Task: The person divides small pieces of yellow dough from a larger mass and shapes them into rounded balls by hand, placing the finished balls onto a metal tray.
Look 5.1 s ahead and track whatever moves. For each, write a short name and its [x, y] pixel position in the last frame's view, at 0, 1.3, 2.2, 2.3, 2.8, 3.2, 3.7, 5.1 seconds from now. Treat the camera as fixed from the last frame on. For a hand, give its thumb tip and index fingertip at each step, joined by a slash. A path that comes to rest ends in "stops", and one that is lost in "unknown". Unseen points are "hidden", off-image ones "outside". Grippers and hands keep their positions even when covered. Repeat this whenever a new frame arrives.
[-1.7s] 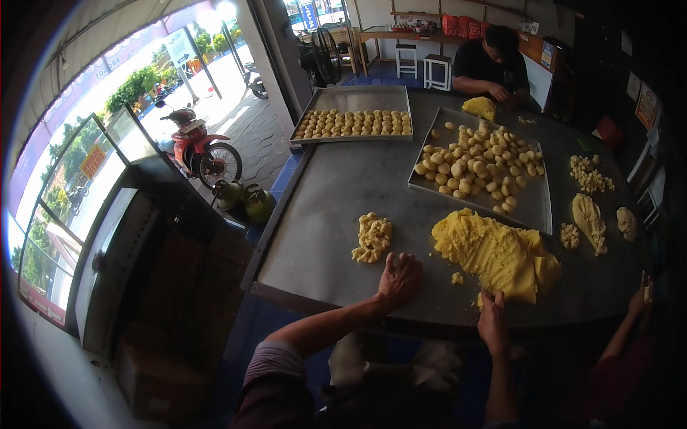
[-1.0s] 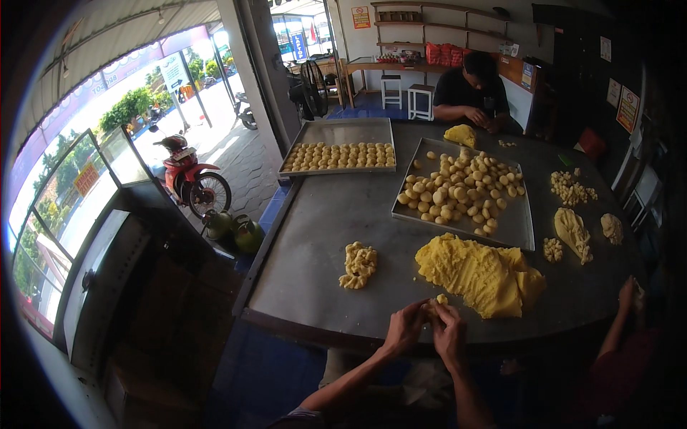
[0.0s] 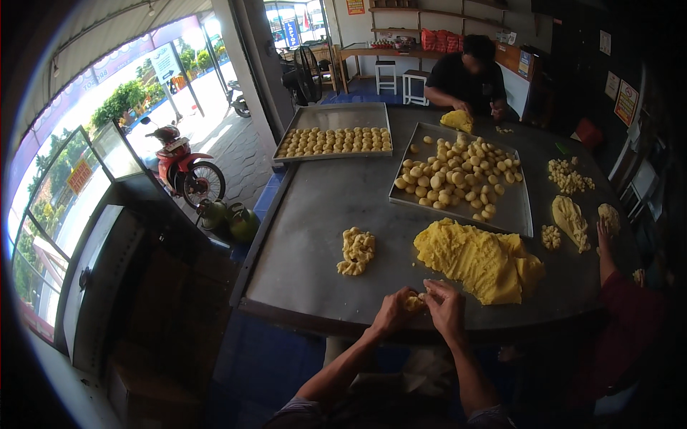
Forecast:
round filled dough ball: [414, 305] [371, 298] [386, 158] stops
small yellow dough lump: hidden hidden [458, 296] [461, 294] [445, 290] [449, 290] [442, 287] hidden
left hand: [417, 304]/[413, 297] [384, 272]/[379, 277] [341, 276]/[341, 262] [339, 274]/[337, 265] [345, 255]/[342, 253] [368, 296]/[369, 286] [396, 268]/[389, 258] [416, 287]/[419, 285]
right hand: [420, 299]/[420, 286] [471, 273]/[479, 253] [461, 303]/[462, 291] [463, 301]/[466, 285] [447, 296]/[449, 281] [448, 296]/[451, 284] [453, 293]/[451, 281] [428, 297]/[430, 281]

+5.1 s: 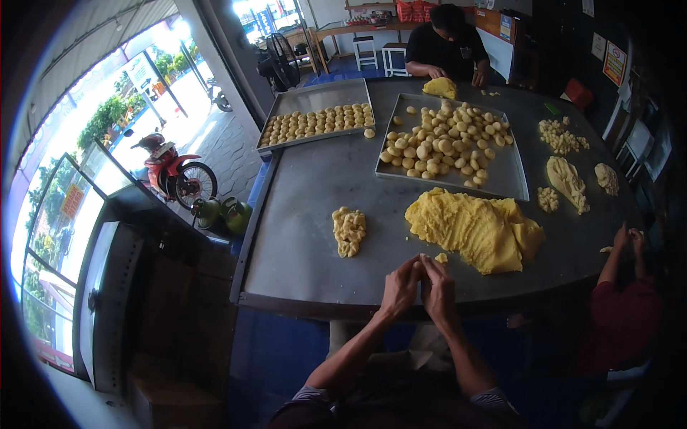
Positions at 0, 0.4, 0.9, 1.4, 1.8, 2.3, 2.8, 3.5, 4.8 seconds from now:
small pale dough piece: hidden [405, 272] [401, 274] hidden hidden hidden hidden [384, 277] hidden
left hand: [412, 262]/[415, 259] [408, 276]/[406, 266] [411, 279]/[407, 271] [411, 271]/[405, 271] [413, 260]/[410, 258] [402, 256]/[403, 255] [384, 270]/[378, 264] [386, 269]/[390, 253] [340, 225]/[334, 225]
right hand: [425, 272]/[425, 254] [412, 277]/[407, 265] [412, 274]/[409, 264] [430, 261]/[429, 247] [428, 204]/[439, 184] [426, 207]/[434, 199] [429, 233]/[431, 217] [446, 273]/[444, 257] [459, 266]/[454, 250]

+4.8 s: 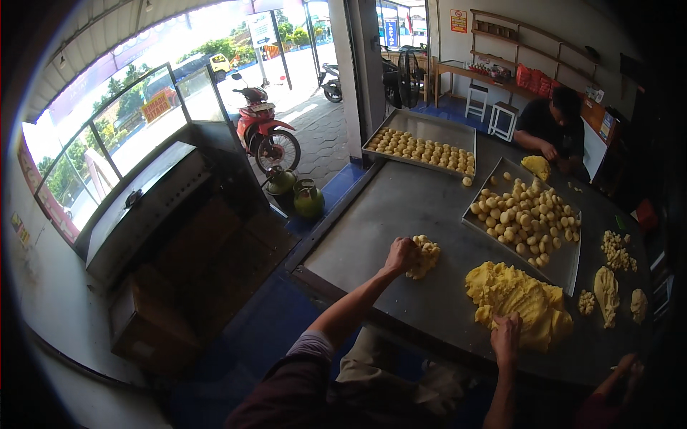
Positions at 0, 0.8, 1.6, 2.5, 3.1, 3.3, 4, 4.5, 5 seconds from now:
small pale dough piece: hidden hidden [429, 304] [455, 319] hidden hidden hidden [431, 314] hidden
left hand: [415, 250]/[410, 247] [452, 295]/[452, 280] [427, 306]/[424, 297] [455, 331]/[454, 321] [455, 334]/[456, 328] [461, 313]/[452, 318] [444, 311]/[445, 307] [453, 282]/[446, 278] [426, 240]/[432, 230]
right hand: [494, 330]/[497, 314] [494, 337]/[497, 326] [484, 348]/[490, 332] [451, 331]/[454, 321] [454, 326]/[458, 307] [481, 316]/[487, 301] [477, 332]/[485, 315] [484, 325]/[493, 312] [488, 327]/[497, 313]

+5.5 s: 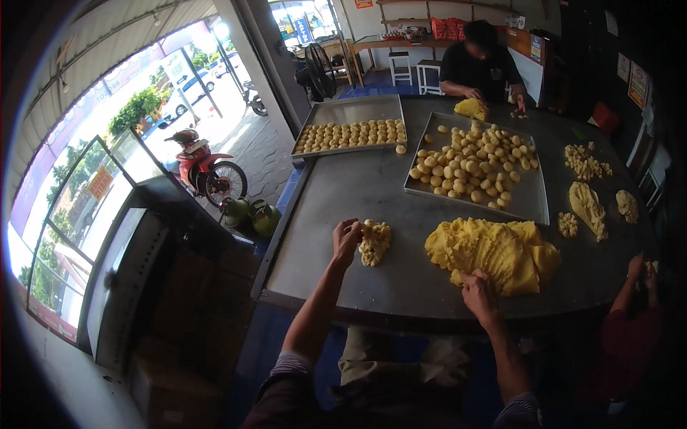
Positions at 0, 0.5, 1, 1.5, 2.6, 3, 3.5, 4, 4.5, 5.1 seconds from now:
small pale dough piece: hidden hidden hidden [390, 295] [417, 289] [418, 292] [411, 288] [405, 285] [395, 288] [398, 300]
left hand: [359, 221]/[360, 222] [367, 254]/[368, 247] [413, 259]/[406, 247] [409, 264]/[406, 250] [417, 293]/[415, 289] [424, 301]/[419, 294] [426, 293]/[421, 293] [408, 286]/[408, 287] [392, 273]/[389, 280] [396, 304]/[403, 290]
right hand: [470, 285]/[464, 273] [468, 293]/[468, 277] [472, 290]/[473, 275] [480, 304]/[482, 282] [425, 299]/[423, 284] [416, 301]/[414, 293] [440, 285]/[439, 270] [471, 284]/[474, 273] [466, 283]/[474, 273] [470, 288]/[476, 268]

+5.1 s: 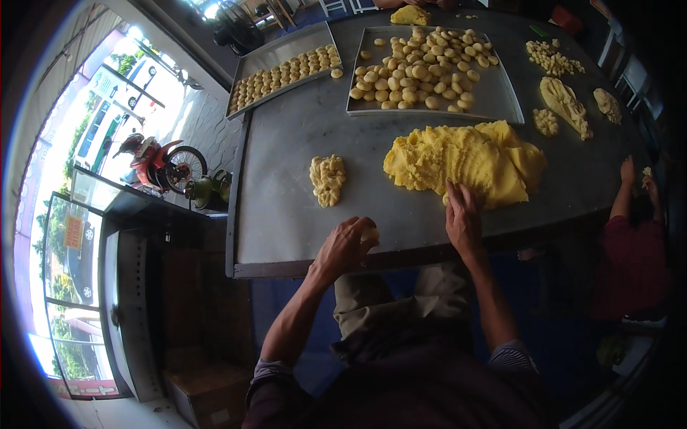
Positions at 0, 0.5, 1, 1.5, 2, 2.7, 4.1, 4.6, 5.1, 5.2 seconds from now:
small yellow dough lump: [448, 198] [449, 203] [442, 206] [442, 204] [437, 207] [435, 206] hidden hidden hidden hidden
small yellow dough lump: hidden hidden hidden hidden hidden hidden [439, 206] [436, 196] [428, 190] [428, 201]
left hand: [369, 240]/[373, 223] [316, 171]/[316, 165] [295, 157]/[305, 154] [325, 206]/[326, 193] [381, 189]/[371, 180] [376, 196]/[365, 187] [413, 232]/[407, 221] [377, 202]/[395, 222] [387, 216]/[386, 212] [379, 212]/[377, 208]
right hand: [448, 205]/[449, 181] [449, 215]/[445, 196] [445, 212]/[440, 197] [457, 217]/[447, 196] [451, 215]/[446, 203] [449, 215]/[442, 204] [405, 235]/[407, 223] [442, 201]/[435, 184] [436, 204]/[434, 190] [437, 219]/[435, 202]

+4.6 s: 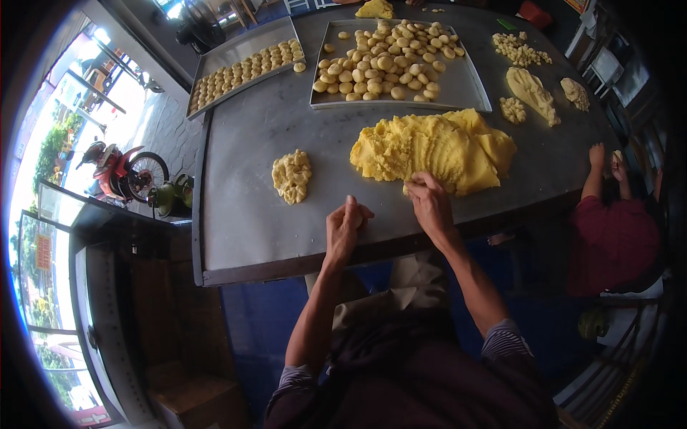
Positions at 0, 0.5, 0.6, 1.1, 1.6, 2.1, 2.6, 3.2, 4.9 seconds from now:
small yellow dough lump: [409, 188] [401, 182] [401, 192] [415, 192] [419, 182] [420, 199] [414, 190] [416, 191] [417, 204]
left hand: [350, 196]/[368, 215] [360, 209]/[358, 205] [352, 205]/[349, 201] [346, 171]/[336, 176] [300, 152]/[297, 135] [295, 171]/[297, 169] [279, 163]/[281, 162] [283, 210]/[283, 196] [345, 218]/[336, 210]
right hand: [415, 192]/[407, 175] [408, 196]/[406, 181] [411, 211]/[408, 194] [421, 200]/[420, 194] [417, 186]/[421, 167] [420, 205]/[418, 188] [418, 196]/[415, 182] [435, 202]/[428, 184] [427, 216]/[415, 208]

